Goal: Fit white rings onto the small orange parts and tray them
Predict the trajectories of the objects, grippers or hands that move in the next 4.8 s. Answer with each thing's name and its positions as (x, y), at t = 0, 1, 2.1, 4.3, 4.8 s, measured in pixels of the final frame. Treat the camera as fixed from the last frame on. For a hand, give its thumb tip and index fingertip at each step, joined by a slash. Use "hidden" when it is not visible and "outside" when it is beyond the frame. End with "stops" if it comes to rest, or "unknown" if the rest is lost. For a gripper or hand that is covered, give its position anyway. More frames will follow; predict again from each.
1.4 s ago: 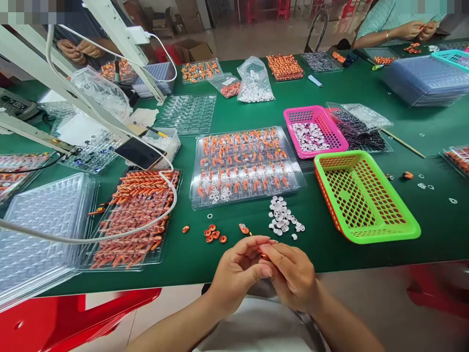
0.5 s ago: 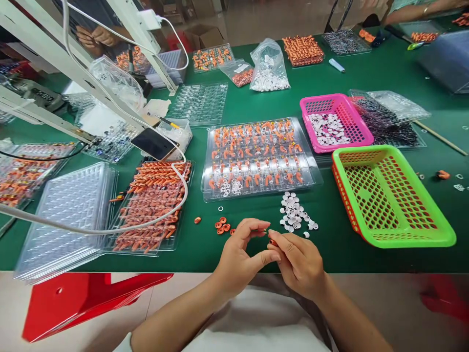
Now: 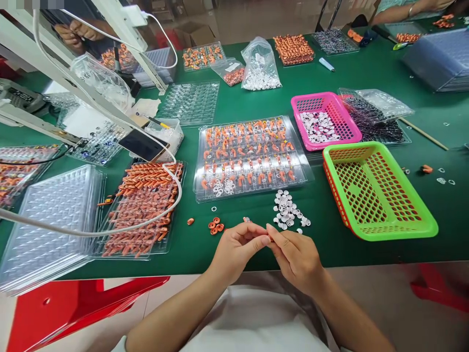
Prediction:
orange toy part: (267, 241) (270, 243) (273, 255) hidden hidden
left hand: (270, 237)/(268, 236) (271, 237)/(263, 242) (284, 269)/(280, 243) (122, 198)/(131, 196) (128, 196)/(135, 194)
right hand: (272, 244)/(268, 227) (270, 245)/(263, 227) (276, 264)/(268, 253) unknown

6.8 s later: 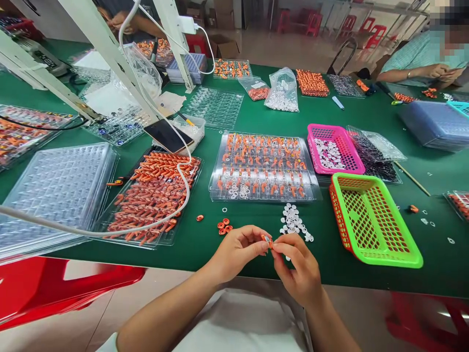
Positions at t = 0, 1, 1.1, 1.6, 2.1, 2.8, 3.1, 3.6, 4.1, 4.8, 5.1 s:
orange toy part with yellow tip: (269, 242) (277, 250) (278, 253) (280, 261) (286, 254) (280, 254) (278, 253) (276, 261) (279, 260) (278, 260) (279, 264)
left hand: (271, 244)/(272, 241) (278, 251)/(279, 253) (280, 256)/(281, 257) (284, 254)/(284, 257) (283, 250)/(283, 253) (278, 249)/(283, 251) (275, 248)/(280, 251) (271, 252)/(278, 255) (272, 248)/(279, 252) (269, 248)/(274, 254) (269, 249)/(271, 255)
right hand: (279, 255)/(273, 249) (287, 255)/(284, 253) (290, 253)/(287, 251) (286, 256)/(287, 254) (284, 257)/(280, 252) (288, 245)/(282, 252) (284, 244)/(279, 251) (281, 248)/(277, 256) (282, 244)/(279, 254) (280, 246)/(279, 256) (279, 250)/(280, 259)

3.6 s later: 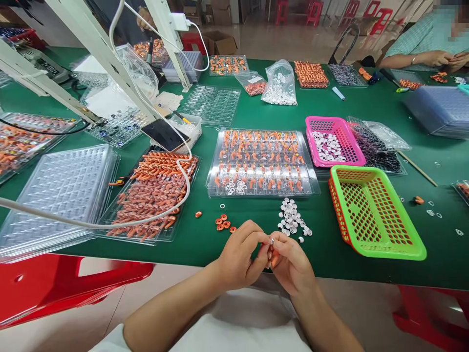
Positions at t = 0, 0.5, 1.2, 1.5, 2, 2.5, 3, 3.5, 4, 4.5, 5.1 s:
orange toy part with yellow tip: (273, 255) (276, 253) (276, 254) (277, 258) (283, 260) (298, 264) (296, 260) (286, 256) (286, 260) stops
left hand: (265, 245)/(273, 249) (267, 242)/(273, 245) (264, 242)/(268, 248) (264, 243)/(266, 249) (258, 231)/(260, 237) (239, 177)/(241, 180) (283, 245)/(294, 242) (278, 246)/(288, 243) (278, 246)/(285, 246) (278, 245)/(283, 246) (277, 246)/(282, 249)
right hand: (275, 242)/(272, 250) (276, 238)/(274, 248) (274, 240)/(274, 249) (273, 244)/(276, 252) (279, 250)/(281, 257) (296, 252)/(296, 261) (297, 247)/(293, 255) (287, 244)/(283, 253) (285, 246)/(281, 254) stops

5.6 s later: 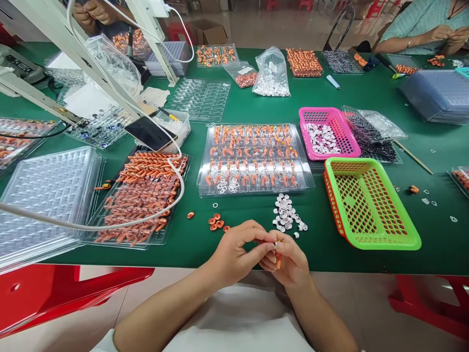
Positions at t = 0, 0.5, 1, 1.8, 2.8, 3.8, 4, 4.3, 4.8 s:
orange toy part with yellow tip: (278, 258) (277, 259) (275, 260) (275, 253) (278, 249) (268, 249) (276, 250) (295, 244) (306, 247)
left hand: (271, 244)/(276, 245) (271, 246)/(275, 247) (270, 245)/(273, 249) (272, 244)/(275, 247) (271, 245)/(275, 241) (245, 247)/(248, 237) (216, 224)/(221, 217) (236, 224)/(241, 218) (283, 233)/(281, 232)
right hand: (276, 244)/(275, 252) (275, 246)/(276, 253) (275, 246)/(275, 254) (275, 244)/(274, 251) (281, 243)/(279, 250) (267, 252)/(264, 254) (279, 251)/(276, 255) (299, 241)/(297, 247) (311, 245)/(309, 250)

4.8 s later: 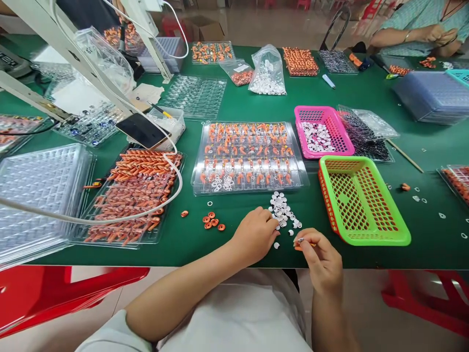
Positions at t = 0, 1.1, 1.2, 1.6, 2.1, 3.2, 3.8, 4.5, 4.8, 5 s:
orange toy part with yellow tip: (300, 244) (270, 248) (267, 248) (266, 246) (262, 236) (264, 239) (267, 243) (262, 247) stops
small white disc: hidden (259, 227) (256, 227) (251, 230) (258, 235) (259, 241) (259, 242) (260, 243) (257, 245) (256, 246)
left hand: (278, 231)/(276, 230) (259, 229)/(258, 229) (257, 230)/(256, 227) (253, 234)/(258, 229) (255, 239)/(265, 234) (257, 244)/(265, 239) (258, 246)/(268, 244) (256, 243)/(258, 242) (257, 245)/(258, 248) (255, 245)/(257, 250)
right hand: (305, 242)/(302, 247) (268, 249)/(262, 248) (265, 249)/(259, 248) (265, 246)/(260, 249) (264, 236)/(264, 243) (265, 241)/(266, 247) (265, 245)/(268, 251) (264, 246)/(262, 243) (265, 250)/(263, 248) (264, 252)/(262, 251)

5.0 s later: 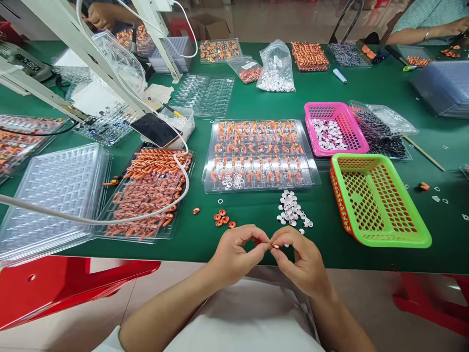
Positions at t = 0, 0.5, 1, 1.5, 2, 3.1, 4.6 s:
orange toy part with yellow tip: (274, 246) (269, 248) (260, 250) (266, 251) (267, 242) (276, 241) (273, 238)
small white disc: (268, 244) (265, 247) (258, 252) (266, 252) (264, 242) (274, 235) (267, 236)
round orange cap: (222, 212) (222, 212) (222, 212) (215, 212) (260, 227) (266, 234) (262, 236)
left hand: (268, 243)/(270, 248) (264, 251)/(266, 243) (226, 230)/(232, 221) (221, 212)/(222, 213) (263, 227)/(267, 223) (272, 238)/(276, 234) (264, 241)/(268, 236)
right hand: (276, 250)/(275, 249) (270, 255)/(268, 245) (267, 255)/(259, 256) (273, 254)/(269, 257) (271, 249)/(265, 246) (279, 234)/(278, 241) (272, 237)/(273, 243)

